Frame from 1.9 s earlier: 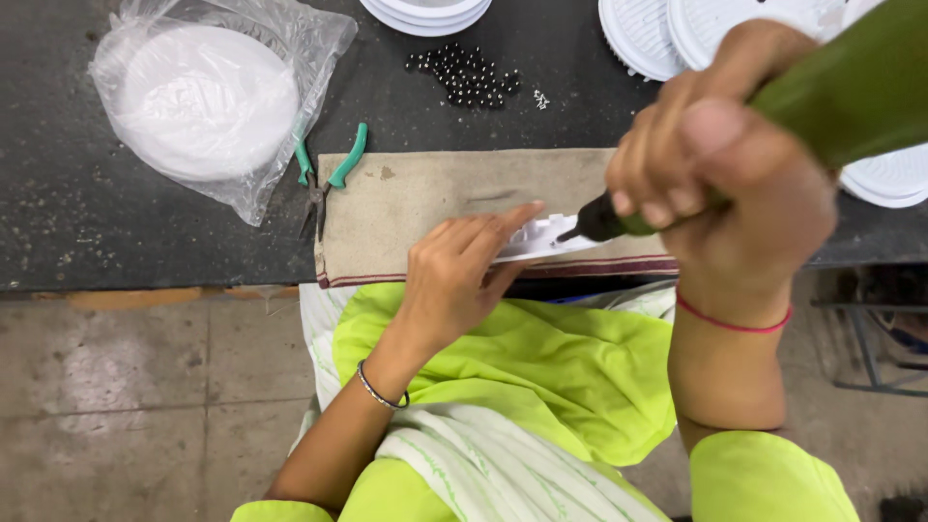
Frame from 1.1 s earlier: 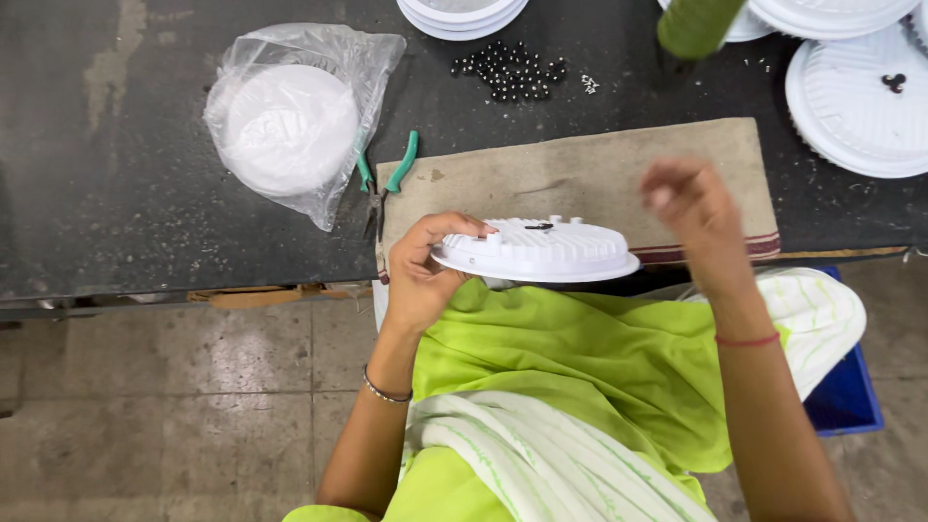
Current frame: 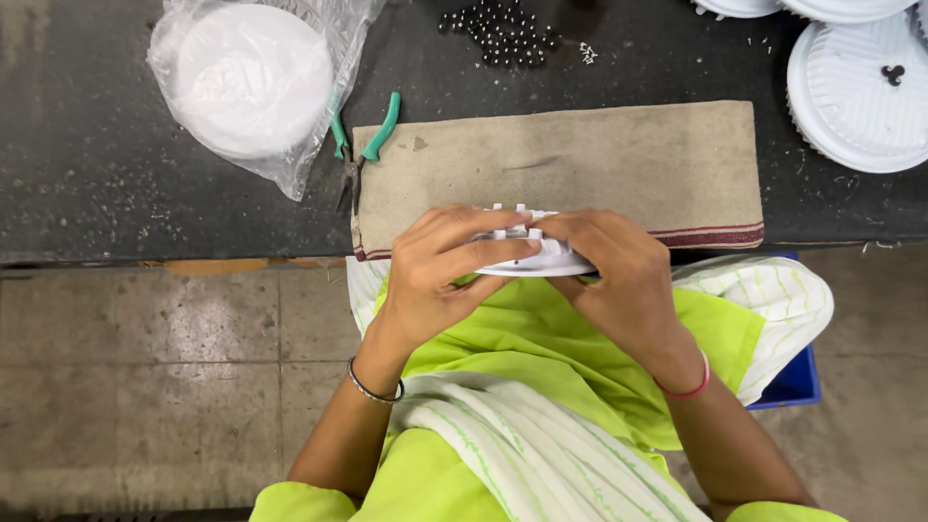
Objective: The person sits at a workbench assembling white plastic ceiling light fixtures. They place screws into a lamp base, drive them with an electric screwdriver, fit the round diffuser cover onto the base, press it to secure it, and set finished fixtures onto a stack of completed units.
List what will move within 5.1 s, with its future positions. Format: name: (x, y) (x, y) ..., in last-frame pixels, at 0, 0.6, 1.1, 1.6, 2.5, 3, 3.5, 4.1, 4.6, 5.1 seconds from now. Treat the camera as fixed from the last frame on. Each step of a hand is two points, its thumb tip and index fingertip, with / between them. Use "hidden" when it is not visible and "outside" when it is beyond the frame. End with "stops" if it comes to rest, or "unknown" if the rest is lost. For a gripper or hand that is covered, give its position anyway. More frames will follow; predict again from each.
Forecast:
green electric screwdriver: (704, 23) (704, 23) (704, 23) (704, 23) (704, 23) (704, 23) (735, 99) (782, 218) (783, 193) (800, 164)
white round light fixture with diffuser: (525, 246) (552, 235) (555, 223) (549, 228) (546, 242) (551, 235) (546, 231) (546, 230) (549, 223) (548, 218)
left hand: (512, 270)/(526, 246) (518, 259)/(550, 232) (519, 250)/(548, 220) (517, 254)/(546, 221) (523, 265)/(533, 213) (523, 257)/(533, 217) (524, 252)/(528, 217) (533, 251)/(544, 222) (539, 245)/(551, 215) (555, 236)/(536, 172)
right hand: (542, 265)/(544, 226) (709, 87)/(717, 58) (599, 58)/(613, 53) (633, 49)/(636, 43) (583, 257)/(564, 242) (610, 207)/(604, 188) unknown

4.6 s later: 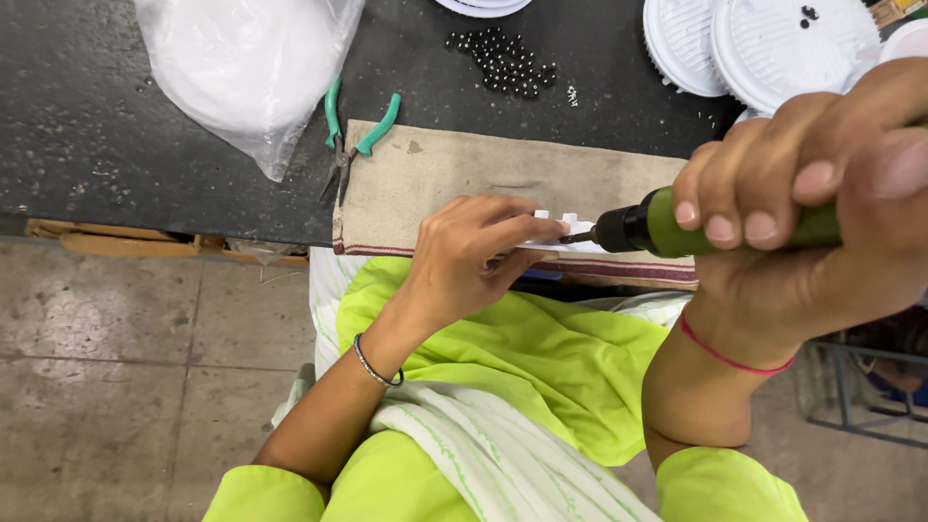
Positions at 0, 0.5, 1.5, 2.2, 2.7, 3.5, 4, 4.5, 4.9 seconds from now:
green electric screwdriver: (798, 215) (828, 188) outside stops
white round light fixture with diffuser: (551, 233) (549, 229) (515, 225) (581, 252) (674, 249) outside (926, 115) (897, 81) (897, 81)
left hand: (534, 255)/(556, 226) (549, 248)/(548, 185) (489, 231)/(475, 188) (542, 213)/(541, 188) (604, 317)/(670, 314) (466, 265)/(484, 233) (469, 260)/(487, 230) (421, 136)/(422, 105) (480, 23)/outside
right hand: (876, 174)/(810, 205) (873, 153)/(821, 194) (692, 143)/(702, 88) (672, 232)/(626, 235) (767, 269)/(739, 251) outside outside (867, 174)/(874, 171) (648, 187)/(648, 180)

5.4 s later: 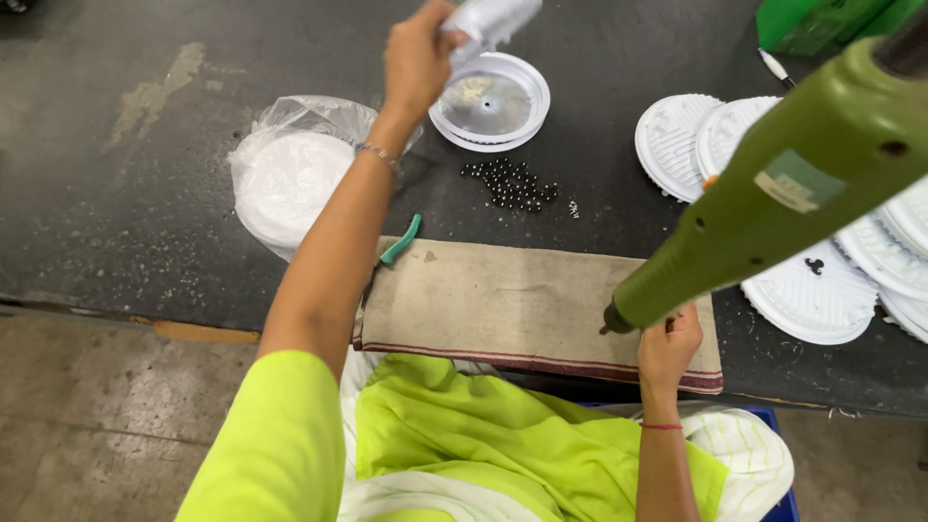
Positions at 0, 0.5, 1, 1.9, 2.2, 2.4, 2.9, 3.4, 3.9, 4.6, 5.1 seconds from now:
green electric screwdriver: (783, 181) (783, 181) (743, 187) (662, 198) (664, 205) (664, 205) (668, 218) (672, 192) (682, 216) (681, 182) (854, 270)
white round lamp base: (490, 20) (444, 197) (519, 298) stops
left hand: (458, 34)/(457, 19) (370, 198)/(386, 203) (437, 284)/(420, 249) (520, 366)/(466, 260) (529, 369)/(466, 263) (528, 374)/(466, 265) (513, 370)/(465, 258) (517, 365)/(465, 257) (517, 368)/(467, 258) (518, 365)/(466, 256) (505, 328)/(480, 250)
right hand: (654, 298)/(654, 296) (645, 289)/(641, 284) (599, 292)/(612, 276) (568, 189)/(577, 199) (570, 195)/(576, 206) (574, 194)/(579, 205) (560, 202)/(570, 213) (574, 185)/(580, 196) (573, 200)/(583, 205) (581, 179)/(584, 193) (781, 239)/(793, 259)

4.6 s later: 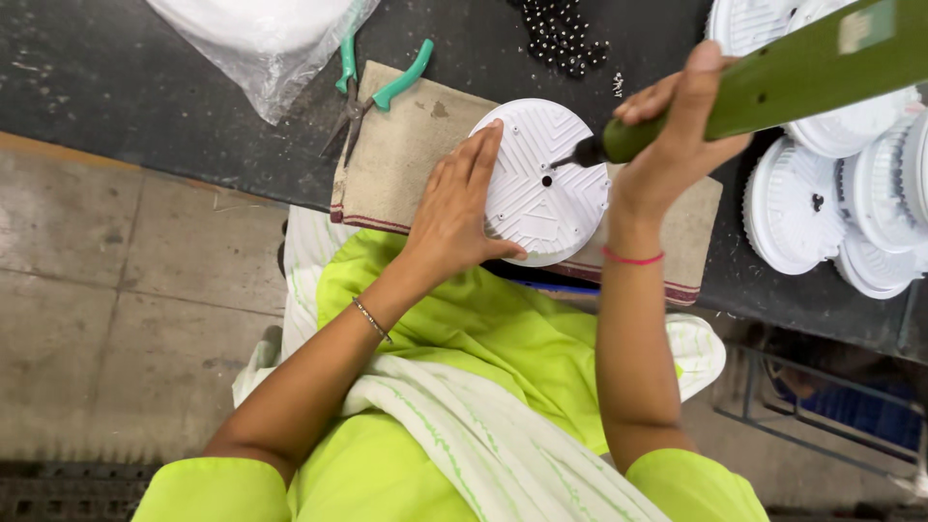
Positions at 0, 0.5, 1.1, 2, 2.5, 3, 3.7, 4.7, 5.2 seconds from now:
green electric screwdriver: (776, 84) (897, 220) (881, 249) (824, 247) (838, 252) (834, 255) (826, 244) (814, 225) (814, 187)
left hand: (518, 258)/(493, 121) (514, 216)/(509, 116) (596, 67)/(594, 66) (593, 65)/(598, 66) (584, 35)/(579, 38) (571, 27)/(571, 30) (544, 129)/(557, 121) (523, 167)/(550, 159) (512, 202)/(552, 166)
right hand: (708, 53)/(692, 73) (872, 183)/(859, 204) (810, 220)/(808, 238) (769, 220)/(773, 240) (768, 226)/(772, 246) (763, 229)/(765, 248) (759, 217)/(766, 234) (750, 195)/(747, 218) (742, 158)/(747, 173)

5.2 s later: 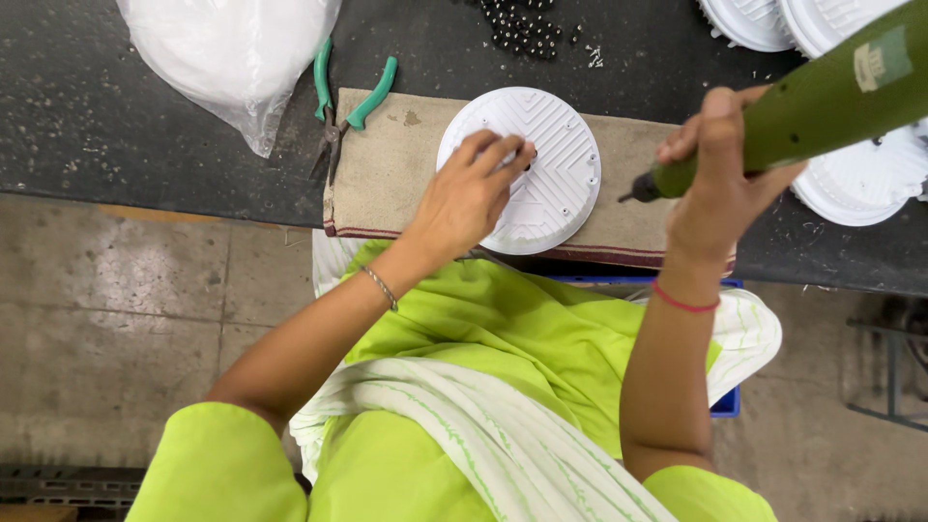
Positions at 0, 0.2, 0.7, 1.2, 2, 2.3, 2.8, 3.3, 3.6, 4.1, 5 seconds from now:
green electric screwdriver: (812, 109) (745, 67) (664, 40) (643, 34) (626, 25) (628, 27) (674, 45) (630, 46) (617, 45) (608, 48) (590, 15)
left hand: (500, 190)/(529, 147) (503, 190)/(529, 146) (507, 187)/(527, 144) (509, 186)/(526, 141) (509, 187)/(524, 145) (517, 179)/(525, 142) (518, 180)/(521, 136) (518, 179)/(493, 106) (520, 179)/(491, 103) (523, 179)/(491, 102) (524, 181)/(483, 95)
right hand: (718, 94)/(731, 109) (664, 63)/(673, 70) (629, 46)/(632, 58) (622, 41)/(619, 66) (610, 33)/(616, 51) (610, 27)/(612, 44) (639, 22)/(634, 52) (621, 28)/(618, 54) (616, 33)/(620, 56) (631, 28)/(625, 61) (600, 23)/(609, 29)

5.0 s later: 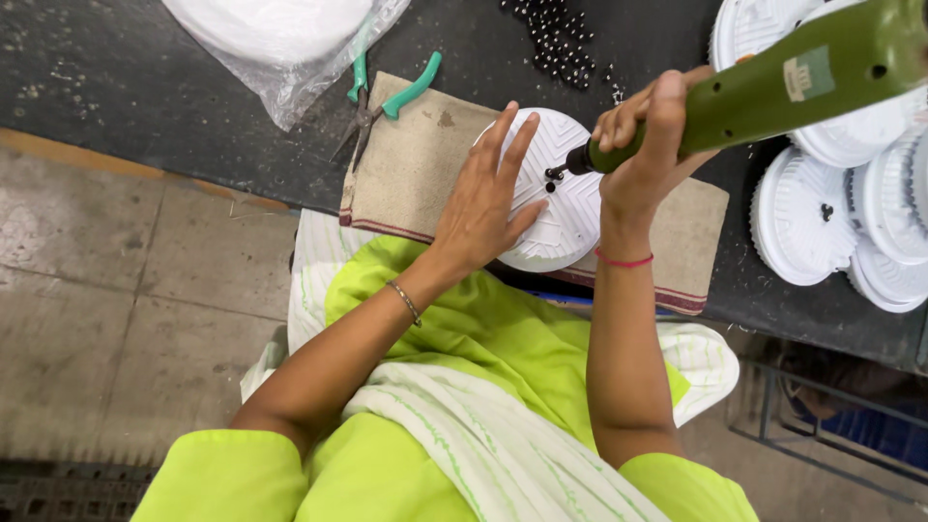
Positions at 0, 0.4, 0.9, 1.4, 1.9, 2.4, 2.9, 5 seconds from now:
green electric screwdriver: (761, 94) (765, 102) (789, 160) (850, 150) (850, 150) (850, 150) (850, 150) outside
white round lamp base: (544, 188) (544, 188) (542, 191) (519, 194) (523, 188) (526, 173) (495, 168) (519, 188)
small black cable clamp: (554, 174) (554, 174) (553, 174) (535, 177) (543, 160) (545, 149) (543, 164) hidden
left hand: (540, 204)/(527, 115) (540, 205)/(519, 112) (519, 177)/(509, 104) (474, 278)/(479, 269) (478, 211)/(490, 199) (479, 189)/(495, 182) (496, 254)/(490, 231) (650, 177)/(666, 169)
right hand: (667, 79)/(669, 86) (668, 70)/(669, 80) (831, 103)/(775, 72) (642, 171)/(621, 163) (652, 179)/(626, 175) (647, 181)/(618, 180) (646, 180)/(617, 181) (876, 151)/(870, 167)

